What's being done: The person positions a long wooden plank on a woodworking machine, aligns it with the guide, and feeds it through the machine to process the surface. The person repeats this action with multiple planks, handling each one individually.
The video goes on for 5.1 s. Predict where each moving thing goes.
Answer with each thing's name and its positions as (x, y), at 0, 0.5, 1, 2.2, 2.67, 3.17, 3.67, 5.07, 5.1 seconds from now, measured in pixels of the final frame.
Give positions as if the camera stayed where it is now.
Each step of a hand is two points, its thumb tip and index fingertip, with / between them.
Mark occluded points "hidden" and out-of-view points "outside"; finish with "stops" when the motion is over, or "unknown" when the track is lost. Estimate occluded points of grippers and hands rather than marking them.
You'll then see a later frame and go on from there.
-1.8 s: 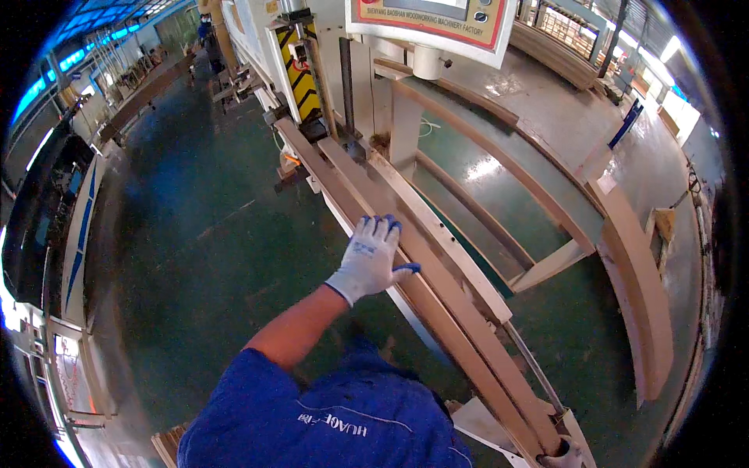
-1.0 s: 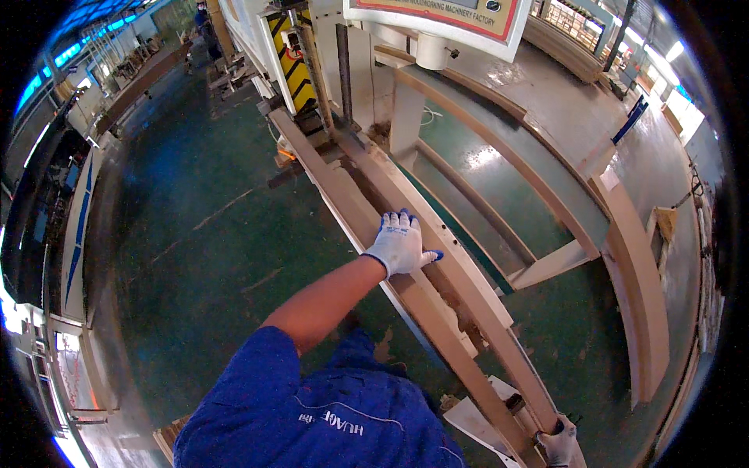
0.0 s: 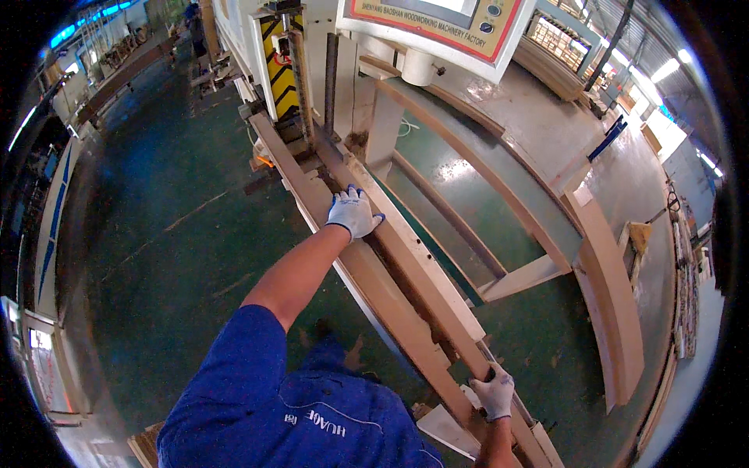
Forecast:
long brown wooden plank: (420, 281) (419, 276) (421, 277) (419, 281) (422, 300) (431, 309) stops
left hand: (380, 216)/(358, 193) (380, 214)/(357, 193) (381, 211)/(352, 192) (379, 214)/(353, 195) (371, 213)/(351, 197) (370, 213)/(349, 193) (369, 213)/(348, 196) (367, 208)/(346, 195) (365, 207)/(344, 195)
right hand: (474, 382)/(486, 367) (483, 401)/(499, 380) (512, 438)/(533, 425) (503, 424)/(522, 413) (486, 422)/(507, 414) (488, 422)/(507, 415) (487, 421)/(507, 415) (468, 389)/(485, 386) (465, 386)/(483, 382)

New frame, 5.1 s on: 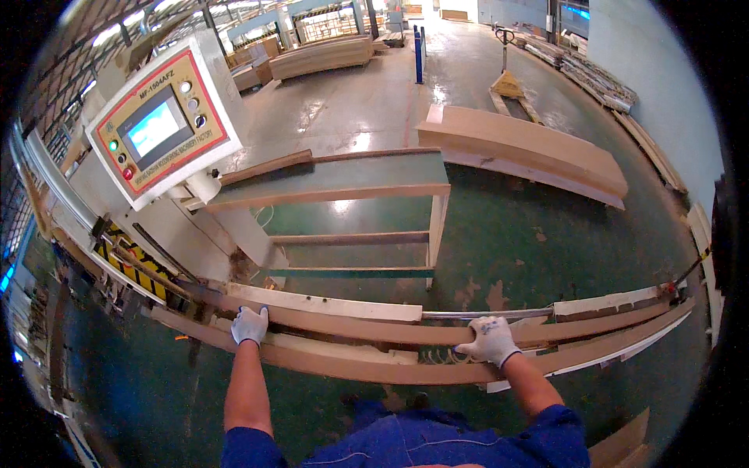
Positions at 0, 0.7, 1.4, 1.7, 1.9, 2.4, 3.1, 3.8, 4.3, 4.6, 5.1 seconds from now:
long brown wooden plank: (369, 330) (365, 333) (364, 337) (357, 339) (344, 338) (334, 318) (321, 315) (287, 309) (229, 304) (220, 302) (212, 299)
right hand: (458, 349)/(473, 331) (539, 329)/(552, 321) (549, 323)/(555, 326) (547, 323)/(555, 324) (546, 323)/(554, 325) (548, 322)/(554, 326) (552, 321)/(558, 324) stops

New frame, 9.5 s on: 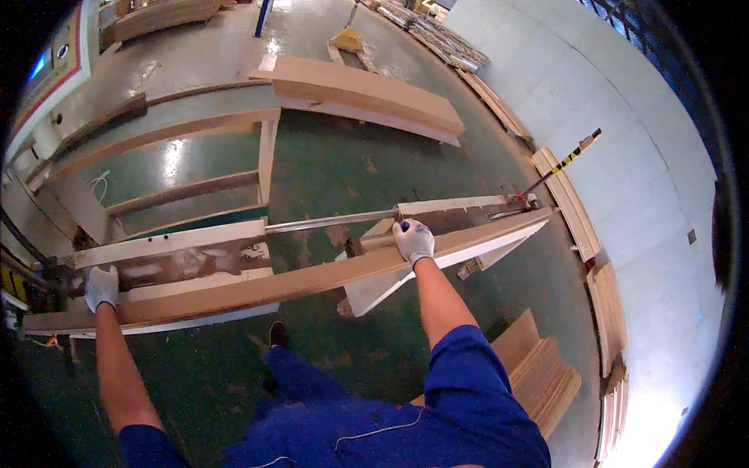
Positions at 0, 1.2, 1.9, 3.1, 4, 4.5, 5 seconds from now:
long brown wooden plank: (263, 291) (240, 296) (249, 256) (246, 264) (244, 258) stops
left hand: (112, 271)/(102, 274) (124, 290)/(101, 303) (181, 259)/(147, 269) (143, 267)/(120, 278) (144, 268)/(126, 280) stops
right hand: (396, 223)/(403, 229) (404, 274)/(394, 250) (469, 231)/(463, 218) (396, 248)/(388, 224) (435, 237)/(434, 216) (434, 230)/(433, 221) (434, 229)/(433, 216)

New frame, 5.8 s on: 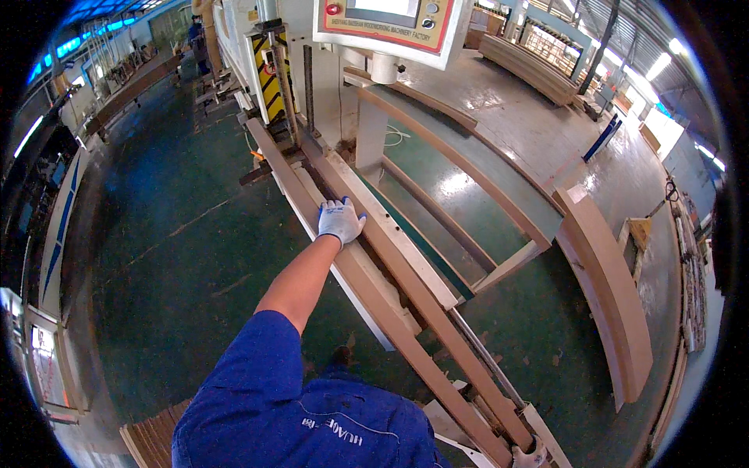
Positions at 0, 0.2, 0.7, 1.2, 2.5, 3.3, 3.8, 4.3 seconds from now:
long brown wooden plank: (421, 297) (421, 297) (421, 295) (415, 287) (407, 283) (393, 263) (379, 244) (365, 227)
right hand: (517, 445)/(536, 434) (519, 444)/(538, 434) (503, 429)/(526, 412) (468, 383)/(493, 374) (482, 412)/(503, 397) (492, 405)/(503, 399) stops

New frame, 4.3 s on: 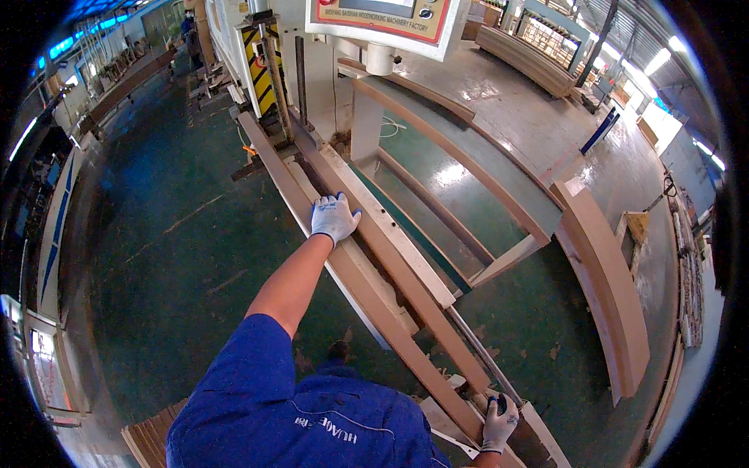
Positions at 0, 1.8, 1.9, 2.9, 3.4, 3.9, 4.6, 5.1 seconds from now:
long brown wooden plank: (360, 222) (313, 157) (309, 152) hidden hidden hidden hidden hidden
long brown wooden plank: (387, 325) (387, 325) (387, 325) (387, 325) (392, 322) (407, 312) (419, 297) (413, 290)
left hand: (357, 213)/(339, 200) (357, 213)/(340, 197) (357, 213)/(340, 198) (358, 217)/(344, 203) (347, 200)/(332, 183) (369, 234)/(349, 209) (376, 215)/(354, 191) (359, 201)/(338, 185)
right hand: (493, 400)/(501, 397) (493, 402)/(501, 398) (493, 402)/(501, 398) (492, 403)/(501, 398) (453, 430)/(476, 410) (513, 465)/(517, 454) (520, 444)/(530, 432) (486, 413)/(501, 394)

